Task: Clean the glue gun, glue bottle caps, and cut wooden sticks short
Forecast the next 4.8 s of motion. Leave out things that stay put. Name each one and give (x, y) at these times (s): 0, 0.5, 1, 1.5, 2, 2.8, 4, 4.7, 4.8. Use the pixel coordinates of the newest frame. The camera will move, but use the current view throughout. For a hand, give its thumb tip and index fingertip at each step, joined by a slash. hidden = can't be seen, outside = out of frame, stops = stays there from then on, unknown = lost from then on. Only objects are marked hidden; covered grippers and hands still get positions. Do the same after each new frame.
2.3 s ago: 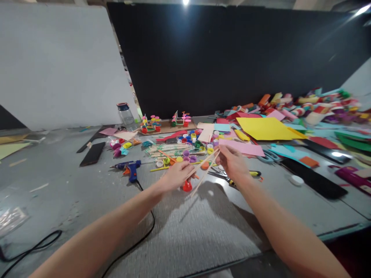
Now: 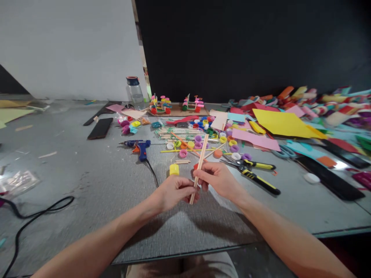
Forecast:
long wooden stick: (198, 170) (198, 171) (196, 172) (198, 173) (192, 170) (198, 172) (193, 169) (189, 170) (189, 169)
long wooden stick: (200, 170) (199, 172) (211, 163) (219, 163) (210, 157) stops
black and yellow cutting pliers: (247, 170) (247, 170) (247, 170) (247, 170) (247, 170) (247, 170) (248, 167) (256, 176) (259, 175)
left hand: (199, 191)/(200, 198) (202, 190)/(200, 197) (201, 190)/(200, 196) (202, 192)/(199, 197) (200, 187)/(198, 190) (201, 187)/(199, 192) (197, 180)/(195, 187) (194, 179)/(193, 186) (193, 178)/(192, 186)
right hand: (192, 171)/(198, 182) (191, 171)/(199, 181) (207, 154)/(215, 168) (215, 153)/(222, 160) (203, 162)/(206, 169) (194, 164)/(202, 173) (252, 175)/(255, 165) (265, 184)/(255, 169) (267, 184)/(257, 167)

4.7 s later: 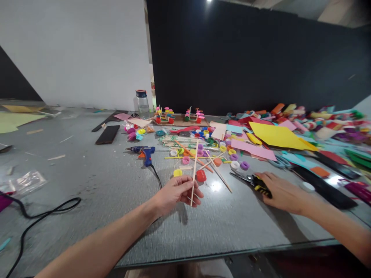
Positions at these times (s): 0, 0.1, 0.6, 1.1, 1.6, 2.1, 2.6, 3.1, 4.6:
long wooden stick: (194, 173) (194, 173) (191, 164) (194, 166) (196, 168) (201, 164) (203, 166) (202, 166) (171, 149)
black and yellow cutting pliers: (256, 183) (259, 183) (224, 179) (211, 179) (213, 182) (217, 180) (219, 182) (219, 183) (247, 180)
left hand: (199, 181)/(197, 189) (199, 180)/(197, 189) (193, 172)/(194, 181) (195, 174)/(194, 184) (196, 177)/(198, 185) (198, 181)/(199, 189) (199, 181)/(200, 191) (201, 182)/(199, 190) (184, 165)/(183, 172)
right hand: (265, 191)/(255, 177) (267, 191)/(257, 174) (227, 191)/(213, 172) (214, 194)/(202, 177) (216, 196)/(204, 180) (218, 194)/(208, 181) (219, 196)/(207, 182) (219, 197)/(206, 185) (191, 170)/(191, 165)

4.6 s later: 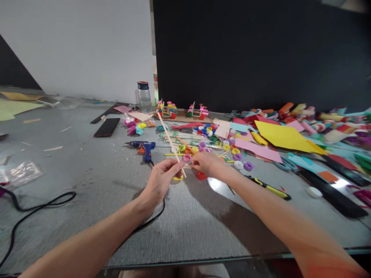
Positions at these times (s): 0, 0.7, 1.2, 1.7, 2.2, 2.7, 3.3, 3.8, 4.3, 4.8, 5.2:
long wooden stick: (172, 146) (171, 145) (169, 148) (176, 150) (186, 154) (206, 172) (205, 171) (203, 175) (209, 168) (201, 162) (201, 163)
black and yellow cutting pliers: (260, 183) (260, 183) (260, 183) (260, 183) (260, 183) (260, 183) (260, 183) (260, 183) (260, 183) (260, 183) (263, 194)
short wooden stick piece: (188, 167) (189, 166) (187, 171) (185, 175) (189, 181) (200, 188) (200, 187) (199, 189) (202, 187) (199, 192) (205, 196)
left hand: (185, 163)/(184, 171) (184, 163)/(184, 169) (186, 164)/(184, 170) (188, 165)/(186, 173) (194, 177)/(193, 186) (200, 193)/(196, 203) (199, 194)/(195, 204) (197, 195)/(196, 204) (200, 192)/(203, 202) (202, 188)/(201, 197) (206, 188)/(203, 195)
right hand: (192, 168)/(193, 163) (190, 167)/(191, 163) (193, 179)/(194, 179) (188, 181)/(190, 186) (192, 183)/(192, 184) (197, 189)/(199, 193) (198, 190)/(199, 193) (199, 192)/(199, 197) (198, 187)/(200, 192) (251, 188)/(253, 175) (274, 208)/(263, 190)

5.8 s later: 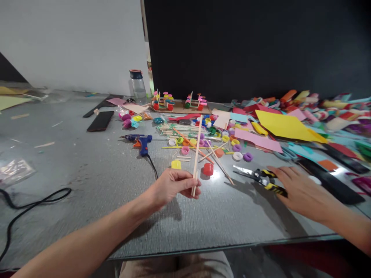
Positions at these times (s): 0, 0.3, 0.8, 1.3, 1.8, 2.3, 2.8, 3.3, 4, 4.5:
long wooden stick: (197, 155) (199, 157) (202, 160) (203, 161) (203, 161) (204, 162) (204, 162) (205, 162) (210, 159) (210, 155)
black and yellow cutting pliers: (265, 179) (238, 177) (229, 179) (227, 180) (227, 182) (228, 183) (228, 183) (228, 185) stops
left hand: (202, 181)/(199, 188) (203, 184)/(200, 190) (204, 186)/(202, 193) (205, 189)/(203, 195) (205, 189)/(203, 196) (205, 190)/(204, 196) (204, 190)/(203, 196) (203, 191)/(203, 197) (203, 189)/(199, 193) (204, 186)/(198, 193)
right hand: (276, 188)/(263, 170) (244, 190)/(230, 171) (236, 192)/(222, 178) (232, 193)/(221, 182) (231, 195)/(218, 181) (231, 193)/(222, 185) (230, 193)/(223, 184) (234, 196)/(223, 186) (236, 198)/(227, 187) (231, 197)/(223, 189)

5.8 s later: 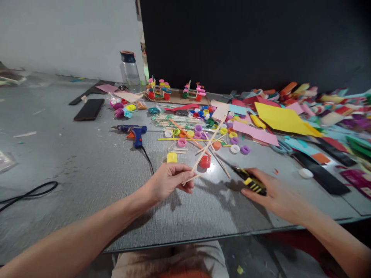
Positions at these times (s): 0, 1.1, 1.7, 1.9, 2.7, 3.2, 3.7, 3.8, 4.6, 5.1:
long wooden stick: (209, 144) hidden (224, 158) (222, 158) (229, 189) stops
black and yellow cutting pliers: (247, 179) (279, 172) (279, 172) (279, 172) (255, 172) (263, 174) (222, 191) (220, 190) (219, 191) (224, 194)
short wooden stick piece: (192, 179) (189, 174) (194, 179) (195, 177) (189, 172) (195, 169) (190, 171) (190, 172) (190, 174) (195, 183)
left hand: (198, 174)/(195, 183) (187, 176)/(187, 183) (192, 176)/(191, 185) (192, 179)/(192, 185) (190, 173)/(190, 178) (190, 174)/(195, 176) (191, 177)/(198, 186) (191, 177)/(196, 188) (193, 180)/(193, 194) (196, 183)/(201, 195)
right hand: (241, 187)/(242, 174) (202, 170)/(202, 177) (217, 158)/(210, 161) (214, 157)/(210, 161) (255, 177)/(255, 167) (268, 185)/(265, 167) (230, 210)/(220, 172) (229, 210)/(218, 173) (228, 210)/(217, 174) (228, 202)/(217, 178)

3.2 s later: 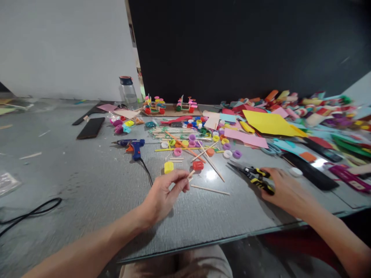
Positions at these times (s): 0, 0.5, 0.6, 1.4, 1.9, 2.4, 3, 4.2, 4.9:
black and yellow cutting pliers: (256, 177) (213, 192) (211, 192) (211, 193) (215, 194) (213, 195) (213, 195) (212, 192) (249, 176)
short wooden stick piece: (190, 175) (186, 177) (185, 179) (185, 180) (189, 187) (189, 185) (188, 188) (183, 181) (180, 172)
left hand: (186, 180)/(191, 182) (186, 182)/(193, 190) (186, 183)/(191, 192) (188, 184)/(188, 198) (190, 187)/(195, 197) (188, 187)/(191, 198) (190, 187)/(197, 194) (188, 184)/(191, 198) (182, 173)/(186, 174)
right hand: (263, 187)/(258, 170) (226, 213)/(213, 177) (224, 213)/(211, 177) (223, 213)/(210, 179) (224, 205)/(211, 183) (220, 209)/(210, 182) (222, 203)/(211, 185) (219, 203)/(210, 183) (247, 180)/(248, 169)

